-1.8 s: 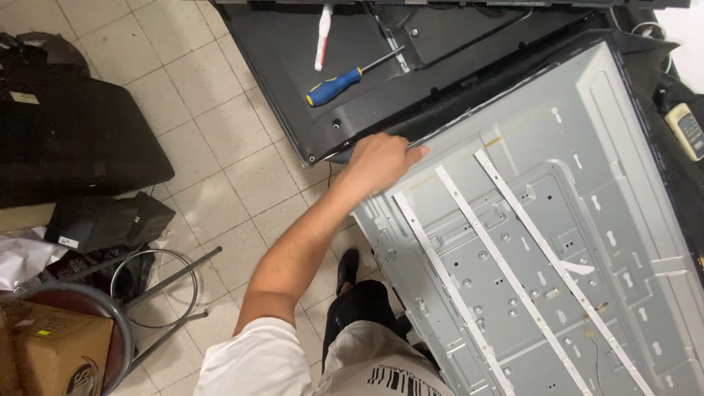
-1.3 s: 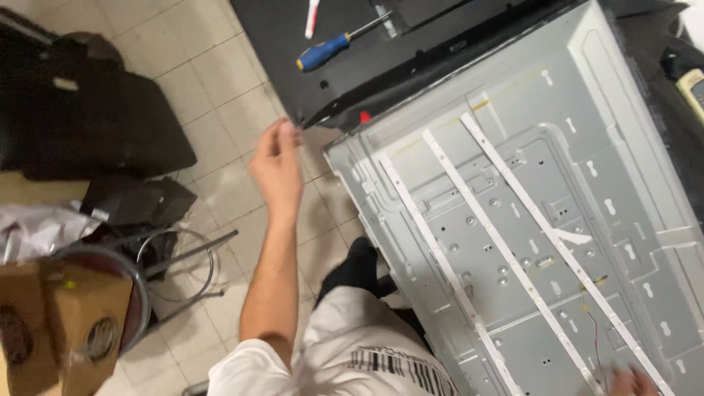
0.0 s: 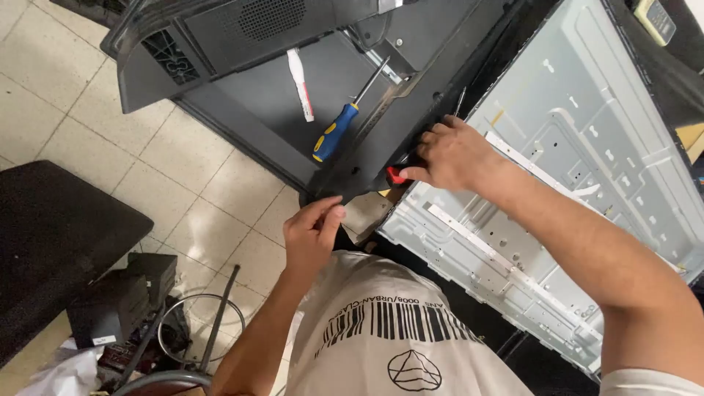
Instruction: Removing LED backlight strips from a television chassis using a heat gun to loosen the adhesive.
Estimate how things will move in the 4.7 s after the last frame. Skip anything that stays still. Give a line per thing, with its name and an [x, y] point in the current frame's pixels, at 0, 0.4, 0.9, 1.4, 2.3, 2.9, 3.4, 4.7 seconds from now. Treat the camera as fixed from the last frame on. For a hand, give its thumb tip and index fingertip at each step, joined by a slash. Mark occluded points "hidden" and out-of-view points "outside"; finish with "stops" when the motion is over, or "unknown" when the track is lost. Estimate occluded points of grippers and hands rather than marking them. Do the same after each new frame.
white LED backlight strip: [563, 190] [563, 190] [563, 190] [563, 190] [525, 174] [531, 183] [526, 183] [525, 181]
thin metal tweezers: [460, 102] [460, 102] [460, 102] [437, 225] [623, 246] [621, 246] stops
left hand: [341, 207]/[340, 199] [322, 211]/[327, 204] [324, 209]/[331, 201] [424, 225]/[431, 238] [647, 265]/[636, 265] [640, 259]/[634, 260] [623, 256]/[627, 262] [613, 249]/[630, 257]
right hand: [399, 175]/[424, 157] [391, 184]/[426, 166] [395, 196]/[417, 152] [436, 333]/[435, 262] [667, 257]/[659, 256] [650, 251]/[644, 251] stops

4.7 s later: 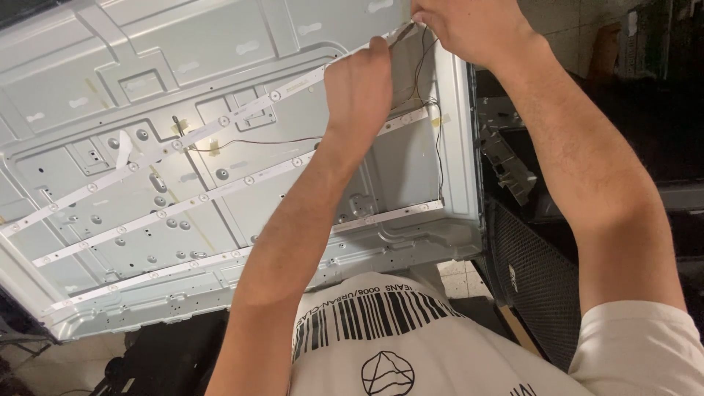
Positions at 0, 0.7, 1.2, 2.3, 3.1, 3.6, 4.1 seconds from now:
left hand: [361, 77]/[375, 71] [377, 57]/[370, 72] [389, 55]/[376, 71] [390, 62]/[380, 79] [375, 72]/[380, 78] [372, 23]/[361, 34] [374, 13]/[371, 20]

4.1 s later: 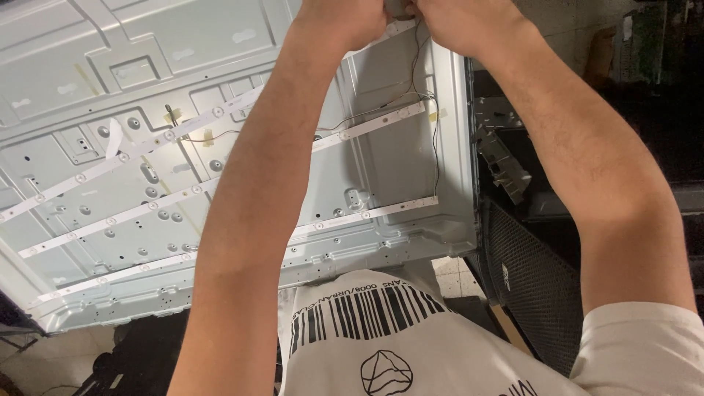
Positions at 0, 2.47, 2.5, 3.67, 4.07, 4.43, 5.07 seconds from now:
white LED backlight strip: [205, 119] [205, 124] [205, 124] [221, 150] stops
thin metal tweezers: hidden hidden hidden [412, 75] [411, 73] [401, 65] [405, 63]
left hand: [374, 7]/[370, 14] [346, 44]/[356, 62] [345, 43]/[356, 63] [383, 103]/[396, 81] [400, 87]/[399, 109] [378, 97]/[389, 87] [376, 82]/[382, 90]
right hand: [443, 8]/[432, 20] outside/[423, 12] outside/[423, 12] [420, 35]/[428, 45] [418, 37]/[427, 47] [432, 38]/[431, 47] [419, 61]/[423, 14]

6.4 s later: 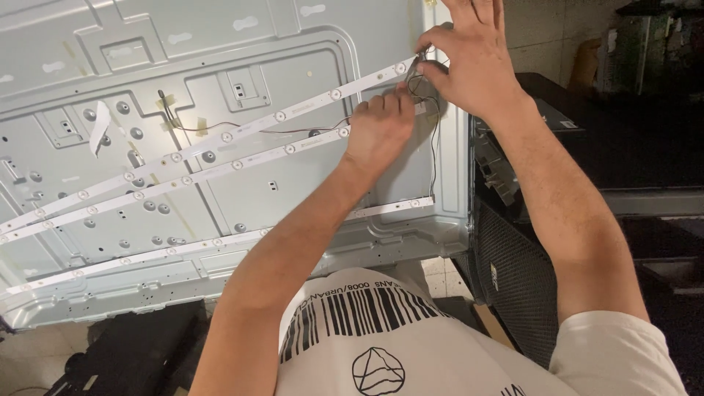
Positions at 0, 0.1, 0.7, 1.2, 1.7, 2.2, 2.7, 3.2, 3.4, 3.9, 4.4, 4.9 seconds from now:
white LED backlight strip: [215, 143] [215, 143] [213, 143] [214, 142] [215, 151] [200, 160] [197, 169] [195, 154] [200, 154] [200, 156] [198, 160] [204, 157]
white LED backlight strip: [220, 171] [220, 171] [220, 171] [220, 171] [220, 171] [220, 171] [220, 171] [220, 171] [220, 171] [220, 171] [209, 185] [201, 200]
thin metal tweezers: [410, 77] [412, 76] [412, 73] [412, 69] [405, 68] [381, 101] hidden hidden hidden hidden hidden hidden
thin red and black wire harness: [324, 129] [324, 129] [324, 129] [324, 129] [324, 129] [324, 129] [247, 140] [248, 131] [258, 129] stops
left hand: [400, 87]/[397, 103] [393, 104]/[399, 98] [378, 71]/[387, 75] [375, 99]/[389, 100] [367, 99]/[382, 100] [374, 101]/[363, 83] [395, 112]/[390, 109] [374, 119]/[391, 91] [353, 119]/[369, 82] [347, 154]/[360, 139] [349, 162]/[366, 154] [378, 160]/[387, 155]
right hand: [416, 65]/[423, 51] [416, 67]/[423, 52] [421, 51]/[426, 49] [422, 46]/[425, 49] [427, 42]/[424, 48] [417, 58]/[418, 61] [419, 91]/[435, 89] [427, 51]/[420, 35] [429, 22]/outside [420, 101]/[427, 99] [433, 101]/[436, 99] [423, 155]/[425, 154]

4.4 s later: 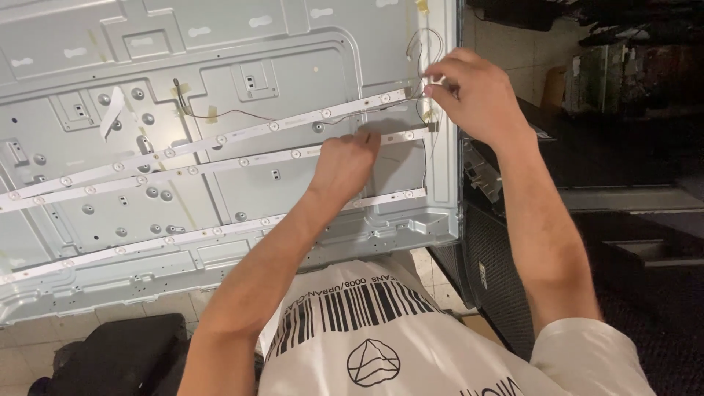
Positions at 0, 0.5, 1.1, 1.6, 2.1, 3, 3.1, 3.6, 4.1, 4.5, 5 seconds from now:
white LED backlight strip: [217, 167] [214, 172] [211, 190] [209, 197] [208, 192] [197, 190] [197, 186] [204, 181] stops
thin red and black wire harness: [336, 120] [336, 120] [330, 144] [332, 145] [332, 143] [335, 130] stops
left hand: [347, 155]/[364, 147] [376, 152]/[384, 148] [403, 159]/[397, 147] [402, 165]/[397, 154] [401, 169]/[396, 158] [390, 168]/[377, 168] [389, 160]/[376, 153] [395, 202]/[393, 196] [400, 207]/[399, 205] [404, 209]/[404, 204] [396, 212]/[397, 211]
right hand: [428, 92]/[429, 92] [419, 140]/[420, 142] [408, 144]/[409, 140] [405, 147]/[413, 150] [410, 148]/[411, 153] [424, 123]/[406, 104] [409, 112]/[407, 105] [422, 188]/[431, 187] [426, 194]/[424, 194] [426, 196]/[430, 202] [421, 195]/[422, 197]

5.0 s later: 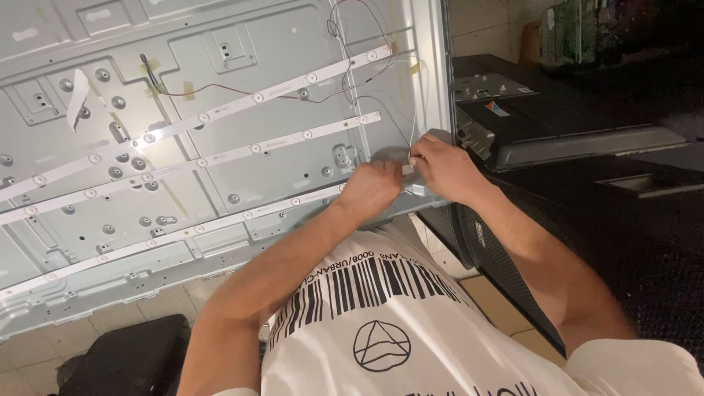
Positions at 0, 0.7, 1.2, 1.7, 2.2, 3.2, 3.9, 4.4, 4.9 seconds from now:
white LED backlight strip: [207, 227] [204, 223] [203, 226] [208, 223] [209, 224] [212, 226] [207, 211] [187, 217] [211, 204]
thin red and black wire harness: [324, 100] [324, 100] [324, 100] [324, 100] [318, 106] [323, 110] [326, 113] [318, 110] [314, 119]
left hand: [389, 180]/[390, 178] [382, 185]/[383, 188] [379, 180]/[381, 182] [381, 181]/[384, 179] [387, 184]/[385, 184] [392, 177]/[388, 170] [391, 173]/[391, 170] [329, 181]/[330, 169] outside
right hand: [413, 158]/[414, 159] [409, 162]/[412, 167] [412, 154]/[415, 139] [401, 168]/[405, 167] [405, 177]/[403, 176] [403, 162]/[421, 165] [401, 129]/[389, 124] [362, 120]/[355, 103] [322, 213]/[326, 203]

